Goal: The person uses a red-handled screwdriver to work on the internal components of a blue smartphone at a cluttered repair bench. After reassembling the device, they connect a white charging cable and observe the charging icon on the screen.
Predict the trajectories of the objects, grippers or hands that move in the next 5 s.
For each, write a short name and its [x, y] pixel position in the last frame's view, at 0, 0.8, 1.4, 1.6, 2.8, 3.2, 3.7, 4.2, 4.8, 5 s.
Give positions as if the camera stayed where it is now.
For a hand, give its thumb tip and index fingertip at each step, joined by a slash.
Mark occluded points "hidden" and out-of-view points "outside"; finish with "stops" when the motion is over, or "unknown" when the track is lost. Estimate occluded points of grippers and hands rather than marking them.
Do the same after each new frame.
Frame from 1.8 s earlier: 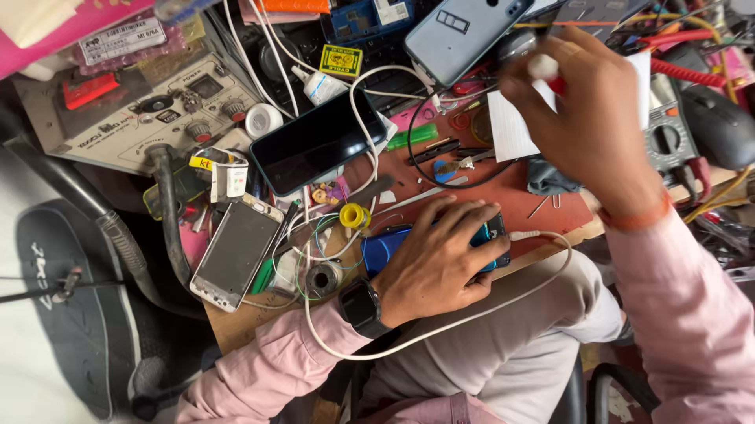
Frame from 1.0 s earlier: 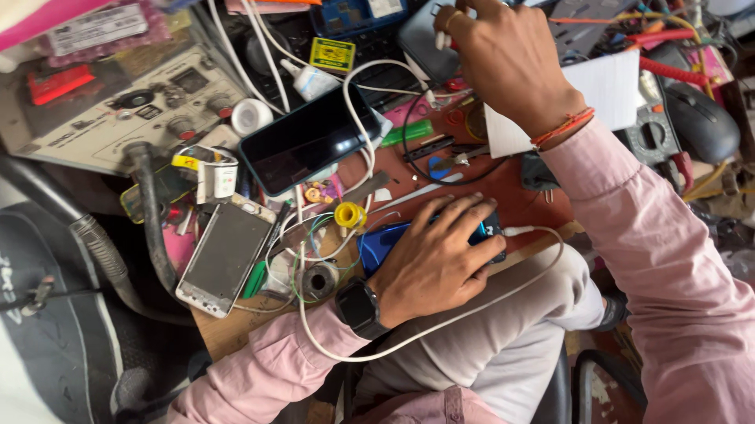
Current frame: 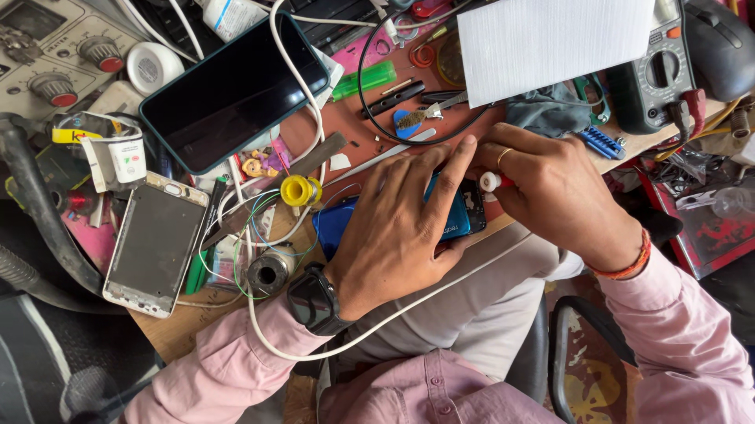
red-handled screwdriver: [500, 181] [592, 205] [544, 175] [540, 171] [535, 169] [533, 168] [530, 165] [531, 164] [528, 162] [511, 163]
right hand: [497, 181]/[468, 164] [573, 178]/[582, 178] [515, 174]/[587, 143] [509, 171]/[576, 142] [509, 168]/[582, 136] [502, 167]/[575, 134] [506, 170]/[574, 133] [505, 167]/[575, 127] [500, 165]/[572, 120] [490, 163]/[544, 117]

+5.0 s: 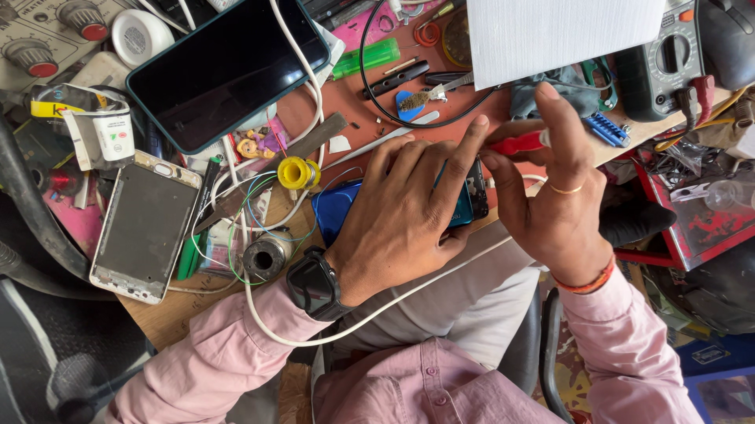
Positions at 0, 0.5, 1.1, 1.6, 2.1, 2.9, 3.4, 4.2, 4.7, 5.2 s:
red-handled screwdriver: [516, 145] [507, 140] [509, 137] [512, 140] [524, 140] [508, 137] [601, 0] outside outside outside
left hand: [464, 224]/[477, 116] [472, 222]/[459, 102] [468, 224]/[463, 105] [465, 220]/[462, 102] [466, 219]/[461, 99] [469, 226]/[460, 100] [466, 218]/[458, 101] [471, 220]/[467, 102] stops
right hand: [493, 146]/[552, 96] [477, 154]/[557, 125] [500, 156]/[579, 128] [495, 155]/[560, 131] [502, 150]/[569, 137] [505, 145]/[566, 138] [591, 24]/outside outside outside outside

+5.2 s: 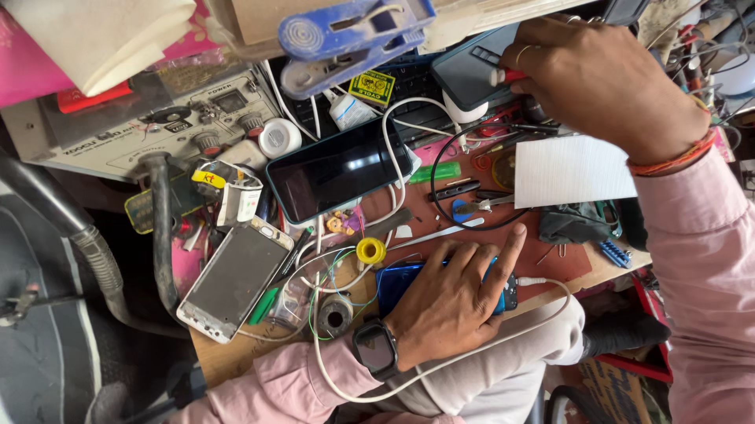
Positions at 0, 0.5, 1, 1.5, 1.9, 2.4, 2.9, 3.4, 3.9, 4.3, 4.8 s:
red-handled screwdriver: [514, 75] [512, 87] [495, 75] [504, 77] [564, 299] [530, 302] [540, 299] [581, 320] [568, 304] [563, 307] [560, 308]
left hand: [501, 315]/[516, 229] [500, 315]/[515, 229] [502, 317]/[516, 229] [497, 323]/[515, 231] [496, 320]/[514, 238] [497, 325]/[514, 238] stops
right hand: [519, 80]/[509, 67] [519, 90]/[509, 76] [489, 83]/[490, 71] [496, 87]/[505, 68] [534, 286]/[537, 275] [512, 300]/[505, 282] [524, 297]/[516, 284] [552, 305]/[603, 295] [535, 297]/[608, 291] [535, 302]/[604, 296] [530, 303]/[599, 300]

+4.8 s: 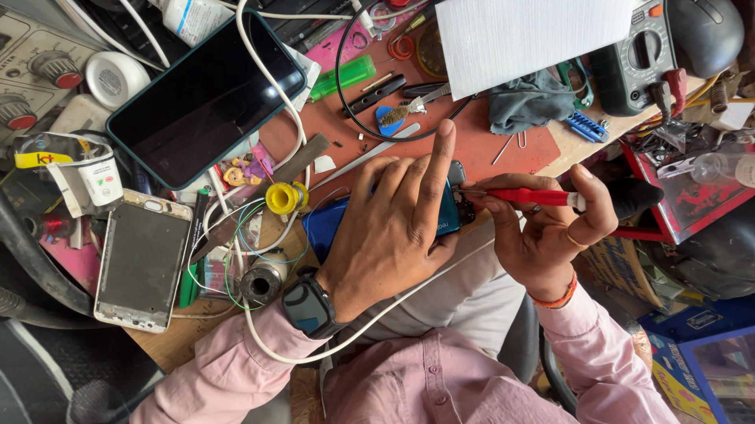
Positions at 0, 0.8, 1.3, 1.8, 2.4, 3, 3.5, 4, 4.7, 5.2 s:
red-handled screwdriver: [525, 196] [518, 198] [495, 187] [495, 186] [492, 187] [504, 191] [505, 187] [489, 187] [559, 2] outside
right hand: [494, 197]/[566, 176] [489, 199]/[554, 180] [481, 187]/[519, 156] [508, 184]/[539, 180] [501, 192]/[542, 188] [482, 193]/[550, 196] [488, 188]/[554, 186] [475, 195]/[536, 189] [511, 29]/[530, 6] unknown

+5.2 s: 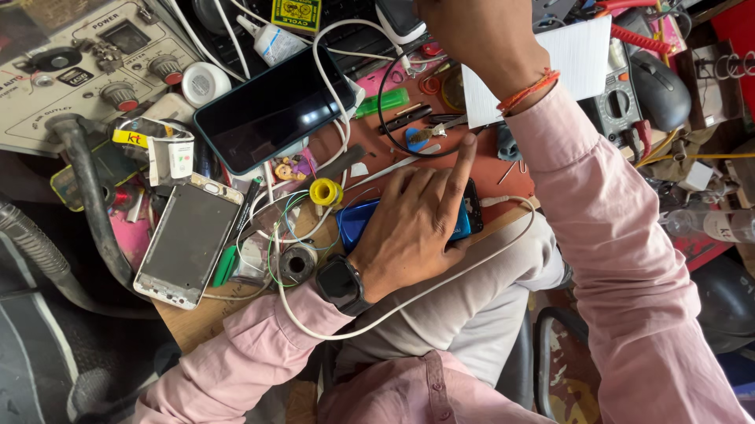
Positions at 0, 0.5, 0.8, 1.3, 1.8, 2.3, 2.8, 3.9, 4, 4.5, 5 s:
red-handled screwdriver: [524, 48] [497, 34] [504, 209] [499, 217] [552, 210] [561, 227] [552, 222] [520, 218] [513, 215] [515, 208] [517, 208]
left hand: [479, 243]/[463, 139] [476, 242]/[463, 140] [486, 240]/[466, 140] [492, 244]/[468, 143] [488, 245]/[467, 144] [473, 243]/[468, 144] [472, 242]/[469, 145] [492, 251]/[468, 145] [498, 248]/[468, 146] [486, 241]/[468, 145] [483, 242]/[467, 143]

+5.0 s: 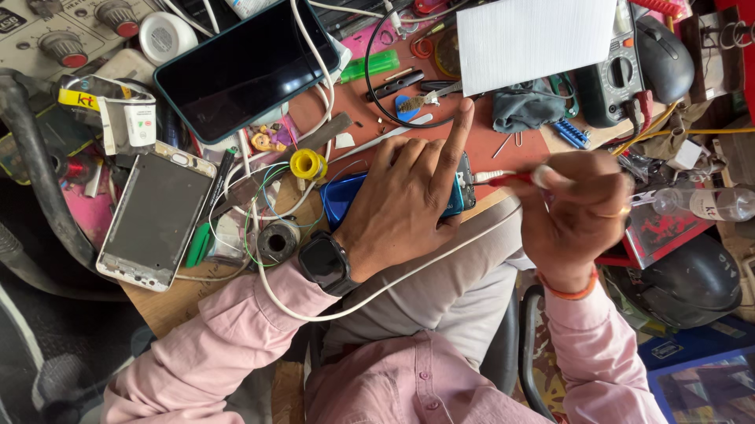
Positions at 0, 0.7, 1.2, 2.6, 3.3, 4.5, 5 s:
red-handled screwdriver: [511, 179] [510, 185] [509, 190] [505, 140] [524, 132] hidden hidden
blue smartphone: [398, 193] [397, 193] [397, 195] [407, 191] [403, 191] [409, 187] [447, 201]
white charging cable: [311, 318] [311, 318] [311, 318] [316, 316] [312, 317] [321, 384] [276, 382]
left hand: [474, 216]/[460, 106] [473, 217]/[459, 105] [471, 216]/[460, 104] [477, 218]/[490, 125] [467, 217]/[479, 122] [408, 308]/[416, 293] [226, 332]/[246, 315]
right hand: [508, 184]/[558, 179] [520, 184]/[559, 192] [517, 190]/[556, 198] [493, 179]/[494, 165] [476, 189]/[468, 171] [477, 207]/[425, 144] [517, 226]/[454, 183]

